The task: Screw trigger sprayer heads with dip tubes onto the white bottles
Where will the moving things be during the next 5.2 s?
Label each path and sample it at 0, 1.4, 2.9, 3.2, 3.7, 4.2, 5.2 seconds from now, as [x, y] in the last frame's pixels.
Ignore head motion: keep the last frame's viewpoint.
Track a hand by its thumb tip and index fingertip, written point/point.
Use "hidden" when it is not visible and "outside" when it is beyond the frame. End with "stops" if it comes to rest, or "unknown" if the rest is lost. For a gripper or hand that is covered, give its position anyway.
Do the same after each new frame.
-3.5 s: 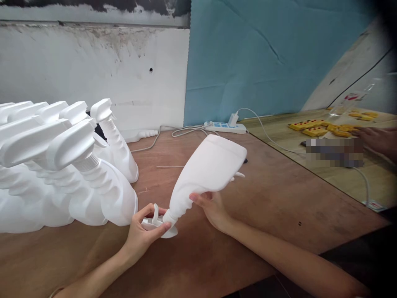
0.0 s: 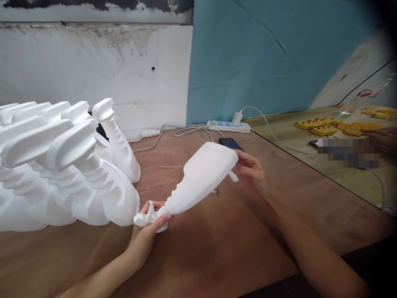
white plastic bottle: [202, 175] [206, 181] [201, 182] [201, 181] [198, 182] [208, 182] [144, 157]
white trigger sprayer head: [150, 219] [150, 221] [153, 230] [155, 231] [152, 229] [149, 235] [136, 109]
left hand: [168, 212]/[164, 210] [168, 215]/[166, 215] [172, 227]/[166, 225] [172, 228]/[166, 224] [170, 222]/[159, 227] [170, 229]/[163, 228] [173, 248]/[179, 231]
right hand: [232, 163]/[227, 154] [240, 151]/[228, 160] [222, 162]/[223, 160] [222, 162]/[222, 159] [222, 162]/[212, 158] [183, 241]/[171, 248] [127, 128]/[138, 119]

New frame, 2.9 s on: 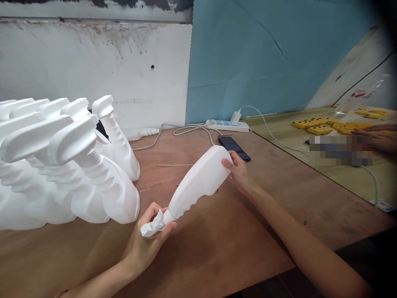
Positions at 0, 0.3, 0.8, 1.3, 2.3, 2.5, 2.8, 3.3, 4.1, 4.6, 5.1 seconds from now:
white plastic bottle: [201, 179] [201, 178] [198, 179] [207, 179] [143, 154] [141, 156] [141, 157] [142, 153] stops
white trigger sprayer head: [154, 226] [156, 227] [153, 224] [150, 231] [136, 105] [129, 111] [128, 110] [129, 107] stops
white trigger sprayer head: [231, 170] [231, 170] [231, 170] [231, 170] [231, 170] [231, 170] [231, 170] [231, 170] [185, 193] [173, 214] [173, 215]
small white round gasket: hidden hidden hidden hidden hidden hidden hidden hidden [176, 227] [172, 222] [169, 217]
left hand: [173, 223]/[166, 221] [172, 224]/[167, 221] [170, 218]/[160, 224] [171, 224]/[164, 224] [174, 244]/[180, 227] [167, 248]/[177, 228] [164, 235]/[172, 218] [157, 233]/[170, 217] [167, 231]/[176, 236] [159, 222]/[174, 214] [167, 226]/[175, 213]
right hand: [221, 159]/[222, 157] [221, 159]/[221, 157] [222, 159]/[212, 156] [184, 237]/[171, 244] [127, 124]/[138, 116] [124, 126]/[134, 118] [122, 129]/[136, 109] [206, 158]/[207, 149] [192, 197]/[188, 184] [181, 218]/[172, 212] [180, 232]/[172, 207]

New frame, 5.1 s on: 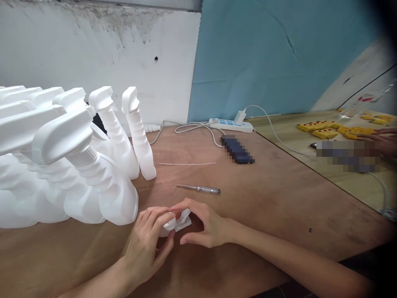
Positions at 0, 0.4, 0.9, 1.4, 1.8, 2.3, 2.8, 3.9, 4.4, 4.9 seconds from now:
white trigger sprayer head: [176, 223] [175, 227] [179, 224] [175, 229] [175, 231] [179, 234] [176, 234] [175, 228] stops
small white round gasket: [169, 221] [174, 227] [174, 227] [174, 231] [174, 233] [178, 233] [177, 233] [176, 227] [176, 226] hidden
thin translucent dip tube: [187, 164] [187, 164] [199, 135] [179, 168] [161, 197] [159, 196] [161, 188] [164, 181] [192, 173] [212, 176]
left hand: [167, 231]/[176, 217] [172, 231]/[171, 231] [176, 232]/[175, 235] [178, 234]/[172, 232] [177, 235]/[174, 232] [180, 238]/[180, 234] [179, 240]/[181, 236] [174, 234]/[177, 230] [174, 234]/[178, 226] [173, 236]/[181, 222]
right hand: [182, 238]/[174, 211] [204, 168]/[199, 161] [207, 161]/[207, 161] [188, 208]/[182, 212] [182, 229]/[172, 224] [177, 231]/[175, 221] [175, 233]/[176, 202] [188, 202]/[176, 189] [191, 201]/[192, 183] [180, 218]/[185, 213]

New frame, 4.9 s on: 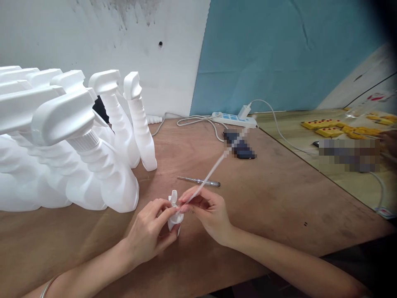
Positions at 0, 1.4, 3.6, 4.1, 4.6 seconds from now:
white trigger sprayer head: [175, 215] [174, 213] hidden hidden [171, 224]
thin translucent dip tube: [215, 167] [222, 196] hidden hidden [190, 171]
white plastic bottle: [153, 119] [153, 119] [166, 80] [292, 73] [248, 76]
right hand: [181, 207]/[186, 203] [181, 211]/[175, 216] [189, 111]/[190, 109] [233, 99]/[232, 98] [211, 112]/[207, 111]

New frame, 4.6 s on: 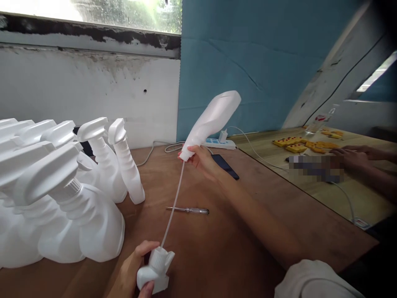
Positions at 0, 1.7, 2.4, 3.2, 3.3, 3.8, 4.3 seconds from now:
white trigger sprayer head: [156, 271] [137, 252] [137, 250] [137, 249] [137, 249] [137, 249] [143, 252]
white plastic bottle: [212, 118] [193, 203] [189, 201] [186, 200] [186, 199] [184, 198] [189, 202]
left hand: [153, 274]/[158, 246] [152, 238]/[153, 238] [154, 234]/[149, 231] [152, 234]/[147, 230] [152, 234]/[147, 230] [152, 234]/[147, 230] [158, 244]/[155, 235]
right hand: [187, 148]/[185, 146] [219, 197]/[211, 174] [216, 196]/[216, 188] [220, 190]/[215, 185] [219, 190]/[214, 183] [215, 192]/[214, 191] [217, 190]/[214, 182]

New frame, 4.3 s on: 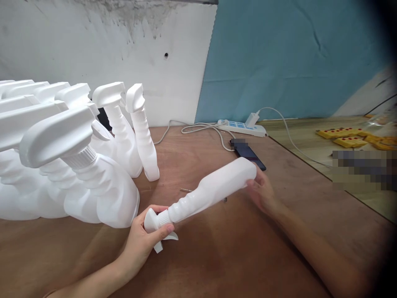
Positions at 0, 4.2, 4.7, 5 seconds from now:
white trigger sprayer head: [158, 227] [184, 129] [223, 107] [233, 107]
white plastic bottle: [214, 187] [182, 214] [177, 207] [175, 206]
left hand: [173, 223]/[169, 213] [178, 249]/[179, 202] [161, 196]/[185, 209] [164, 203]/[187, 211]
right hand: [244, 178]/[239, 169] [180, 151]/[166, 143] [214, 128]/[193, 116] [231, 121]/[202, 116]

